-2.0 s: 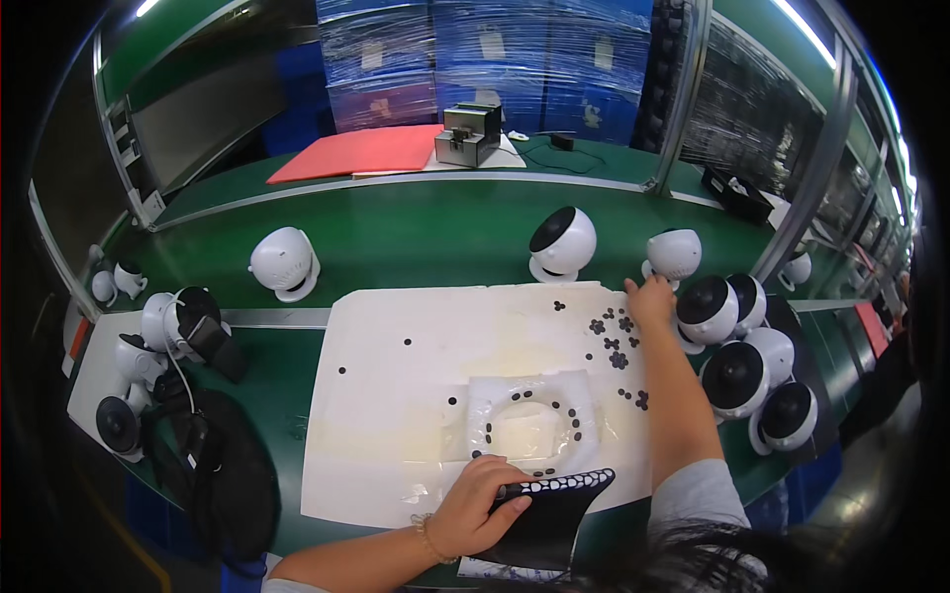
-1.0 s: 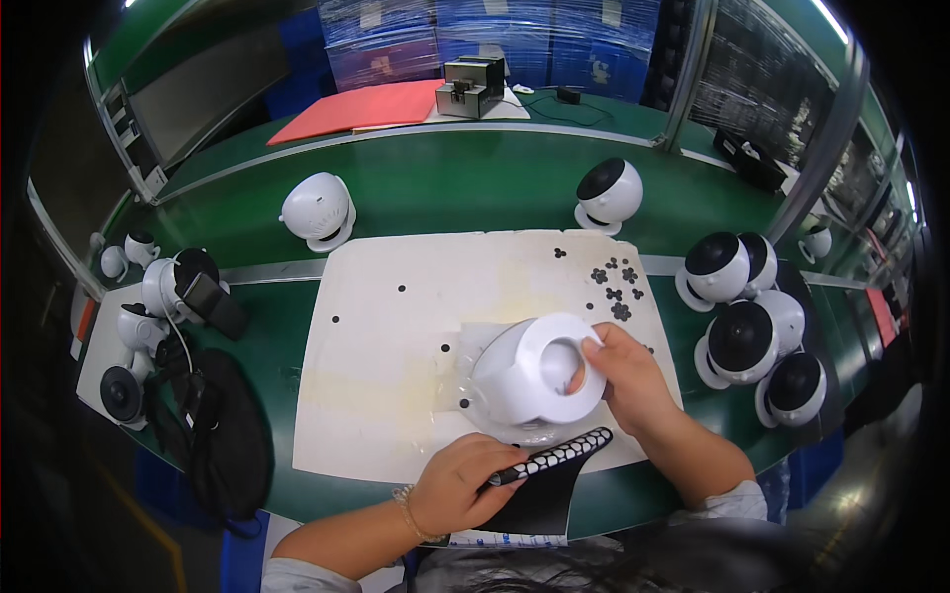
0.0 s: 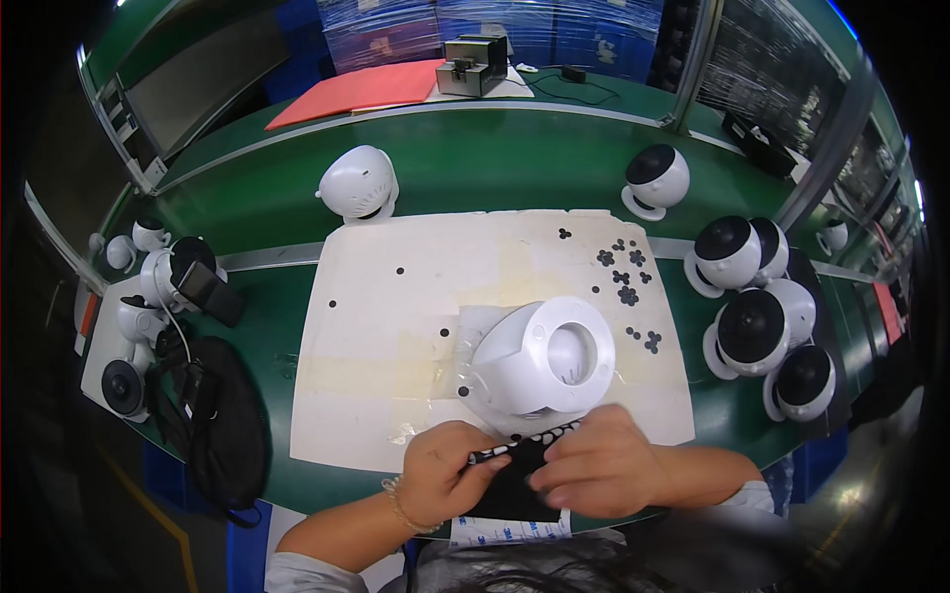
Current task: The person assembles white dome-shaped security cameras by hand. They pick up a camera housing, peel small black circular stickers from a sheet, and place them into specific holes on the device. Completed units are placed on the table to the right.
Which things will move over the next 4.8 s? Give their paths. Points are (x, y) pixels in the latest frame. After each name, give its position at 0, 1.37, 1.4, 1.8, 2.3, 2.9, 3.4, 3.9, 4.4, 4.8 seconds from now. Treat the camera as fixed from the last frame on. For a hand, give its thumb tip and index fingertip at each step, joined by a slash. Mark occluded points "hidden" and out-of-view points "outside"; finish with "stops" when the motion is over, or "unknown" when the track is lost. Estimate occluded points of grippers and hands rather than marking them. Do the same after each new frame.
black sticker sheet: (514, 477) (551, 463) (550, 464) (549, 468) (545, 471) (545, 471) (545, 472) (544, 477) (555, 465) (555, 462)
left hand: (503, 462)/(497, 445) (502, 475)/(514, 458) (502, 475)/(514, 458) (506, 473)/(518, 458) (510, 470)/(518, 458) (520, 471)/(511, 458) (521, 469)/(508, 455) (530, 478)/(500, 459) stops
right hand: (552, 488)/(538, 484) (597, 338)/(598, 285) (600, 337)/(605, 290) (561, 364)/(552, 315) (588, 402)/(591, 383) (578, 413)/(580, 411) (581, 431)/(588, 408) (569, 462)/(564, 455) (610, 387)/(604, 380) (607, 397)/(603, 380)

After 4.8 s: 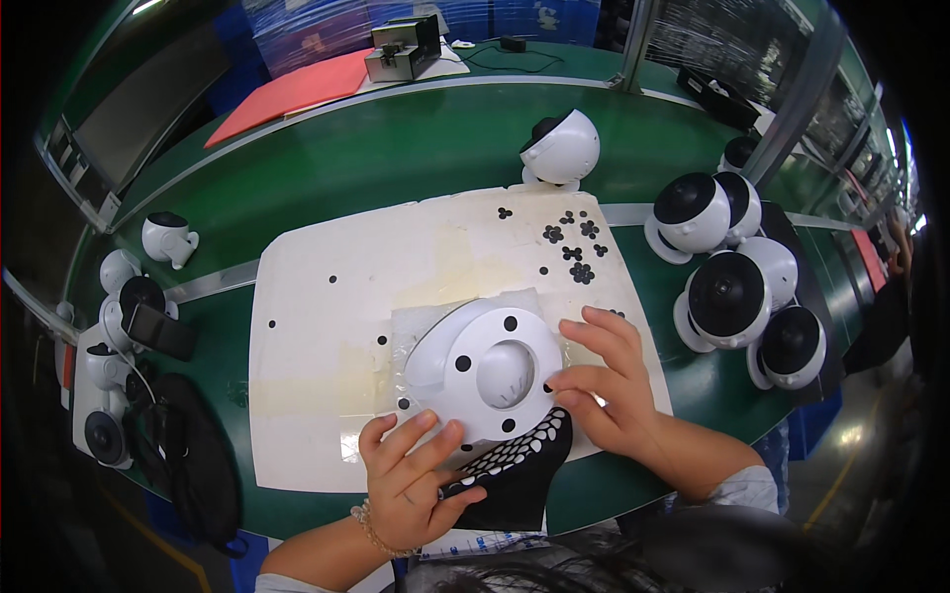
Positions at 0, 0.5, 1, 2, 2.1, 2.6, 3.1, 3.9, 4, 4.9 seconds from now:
black sticker sheet: (514, 471) (499, 482) (500, 484) (475, 479) (473, 478) (460, 481) (464, 471) (467, 476) (485, 474) (484, 480)
white dome camera: (482, 371) (475, 270) (484, 148) (530, 134) stops
white dome camera: (560, 150) (560, 150) (560, 150) (474, 364) (476, 372) (476, 372) (476, 372) (476, 372) (476, 370) (465, 372)
left hand: (484, 491)/(454, 474) (471, 499)/(440, 482) (484, 506)/(486, 471) (448, 486)/(452, 461) (444, 483)/(445, 458) (417, 488)/(432, 464) (429, 474)/(427, 452) (444, 478)/(447, 453) (453, 486)/(462, 462) (452, 486)/(473, 460)
right hand: (562, 397)/(555, 378) (547, 249)/(527, 233) (501, 189)/(514, 187) (523, 355)/(529, 282) (541, 439)/(545, 357) (545, 455)/(527, 412) (560, 441)/(556, 429) (543, 466)/(547, 441) (546, 376)/(566, 277) (501, 360)/(476, 302)

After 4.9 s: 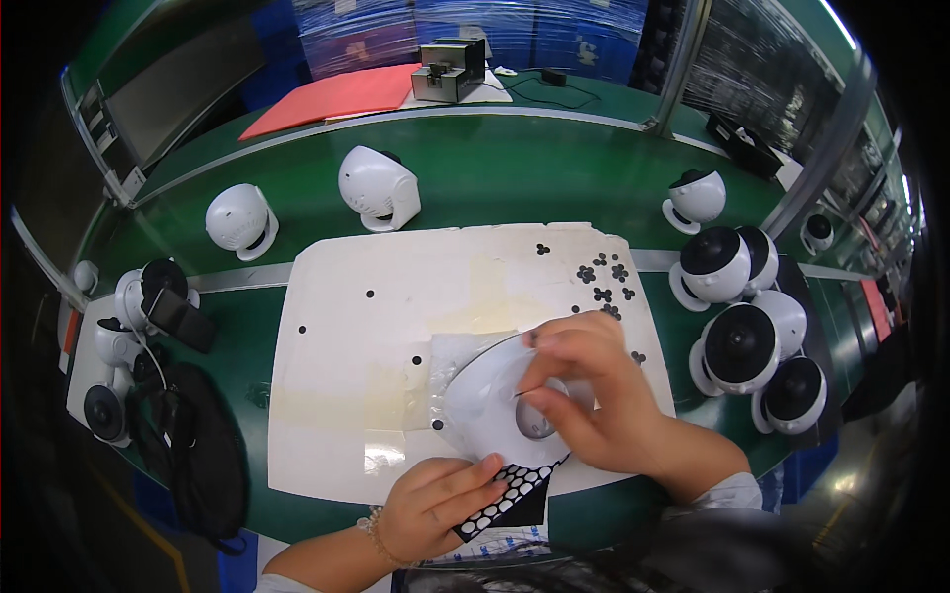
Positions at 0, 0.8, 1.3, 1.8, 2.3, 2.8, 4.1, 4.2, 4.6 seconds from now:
black sticker sheet: (508, 501) (511, 502) (508, 500) (509, 499) (512, 495) (512, 495) (487, 497) stops
white dome camera: (509, 400) (506, 399) (510, 402) (516, 402) (521, 402) (526, 402) (695, 176) stops
white dome camera: (378, 187) (378, 187) (378, 187) (378, 187) (378, 187) (378, 187) (378, 187) (626, 159) (616, 155)
white dome camera: (240, 221) (240, 221) (240, 221) (240, 221) (240, 221) (240, 221) (403, 149) (370, 115) (252, 316)
left hand: (474, 505)/(501, 481) (476, 506)/(502, 484) (480, 504)/(496, 483) (487, 504)/(498, 481) (468, 496)/(488, 482) (471, 499)/(490, 483) (402, 199)/(378, 129) (371, 172)/(337, 97) (268, 370)/(216, 295)
right hand: (544, 392)/(538, 341) (548, 417)/(527, 404) (547, 456)/(546, 451) (554, 477)/(554, 449) (592, 414)/(589, 409) (584, 434)/(591, 415) (564, 244)/(581, 233) (551, 230)/(573, 212) (585, 188)/(590, 173)

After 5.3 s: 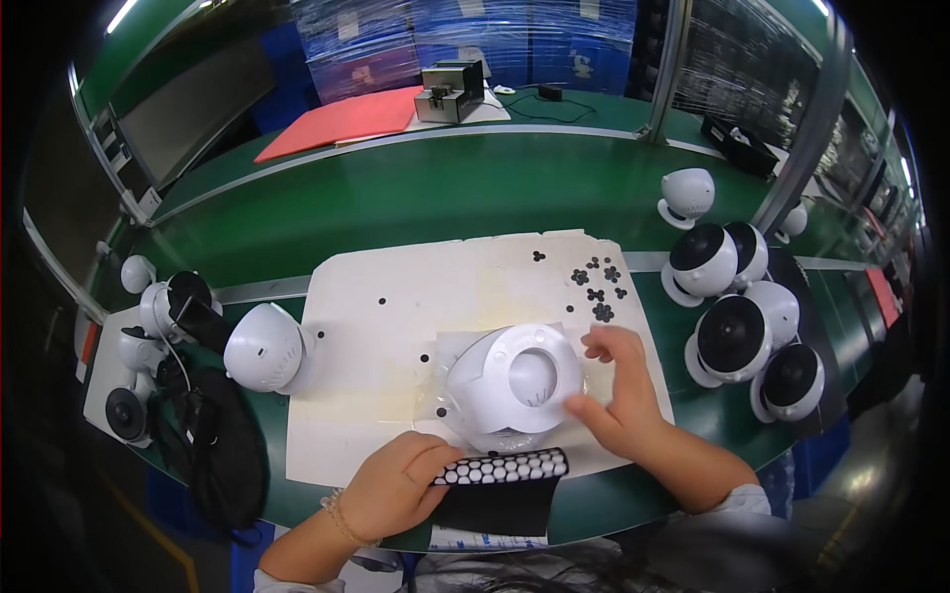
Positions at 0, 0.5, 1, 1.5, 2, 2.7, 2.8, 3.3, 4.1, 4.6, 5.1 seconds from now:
black sticker sheet: (497, 492) (512, 477) (503, 481) (501, 473) (495, 470) (495, 467) (496, 467) (518, 467) (527, 469) (522, 474) (521, 475)
left hand: (452, 491)/(461, 455) (475, 461)/(462, 445) (463, 467)/(448, 454) (452, 460)/(436, 452) (449, 454)/(434, 446) (441, 451)/(424, 444) (441, 450)/(424, 445) (461, 470)/(485, 454) (460, 472)/(484, 457) (473, 468)/(485, 462) (472, 468)/(488, 460)
right hand: (559, 406)/(587, 334) (543, 456)/(539, 414) (551, 450)/(547, 435) (566, 463)/(568, 437) (565, 446)/(558, 443) (576, 424)/(585, 411) (573, 424)/(577, 412) (564, 340)/(570, 255) (563, 340)/(567, 278) (519, 374)/(504, 309) (549, 419)/(547, 405)

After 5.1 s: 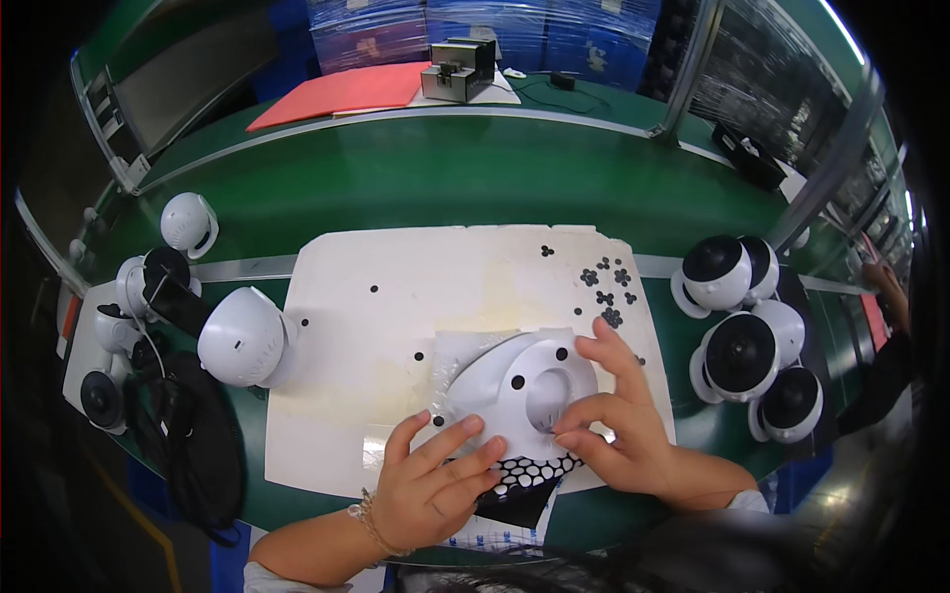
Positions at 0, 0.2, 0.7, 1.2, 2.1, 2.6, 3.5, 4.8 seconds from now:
black sticker sheet: (520, 489) (519, 490) (525, 489) (523, 489) (528, 486) (530, 482) hidden (484, 510)
white dome camera: (520, 396) (515, 395) (520, 395) (521, 395) (515, 397) (546, 324) (657, 196) (657, 196)
white dome camera: (188, 224) (188, 224) (188, 224) (188, 224) (188, 224) (188, 224) (307, 183) (516, 395)
left hand: (469, 483)/(489, 477) (468, 479)/(491, 475) (473, 485)/(491, 476) (469, 484)/(486, 476) (465, 486)/(481, 478) (475, 493)/(493, 479) (510, 515)/(518, 505) (478, 485)/(478, 466)
right hand: (559, 439)/(559, 424) (557, 446)/(556, 444) (562, 468)/(562, 442) (562, 485)/(566, 478) (595, 432)/(599, 409) (620, 305)/(593, 294) (303, 246)/(312, 222) (522, 538)/(514, 525)

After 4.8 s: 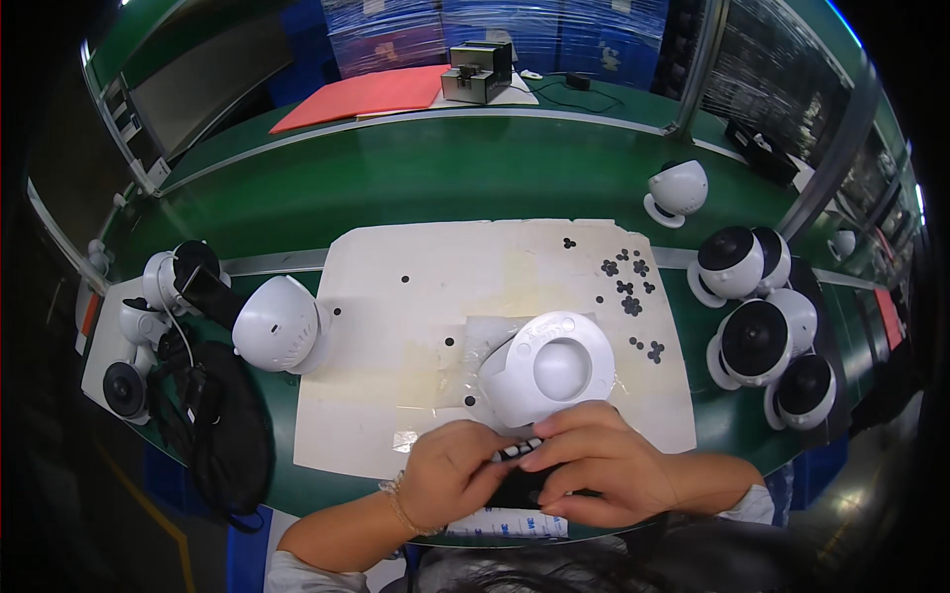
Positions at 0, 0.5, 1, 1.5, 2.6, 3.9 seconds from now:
black sticker sheet: (514, 483) (524, 476) (531, 466) (555, 476) stops
left hand: (507, 462)/(508, 442) (511, 464)/(498, 449) (512, 457)/(507, 439) (511, 475)/(521, 467) (528, 484)/(526, 464) (535, 468)/(517, 460)
right hand: (551, 508)/(544, 494) (565, 459)/(578, 437) (591, 426)/(621, 384) (599, 347)/(616, 262) (558, 388)/(544, 355) (581, 458)/(586, 437)

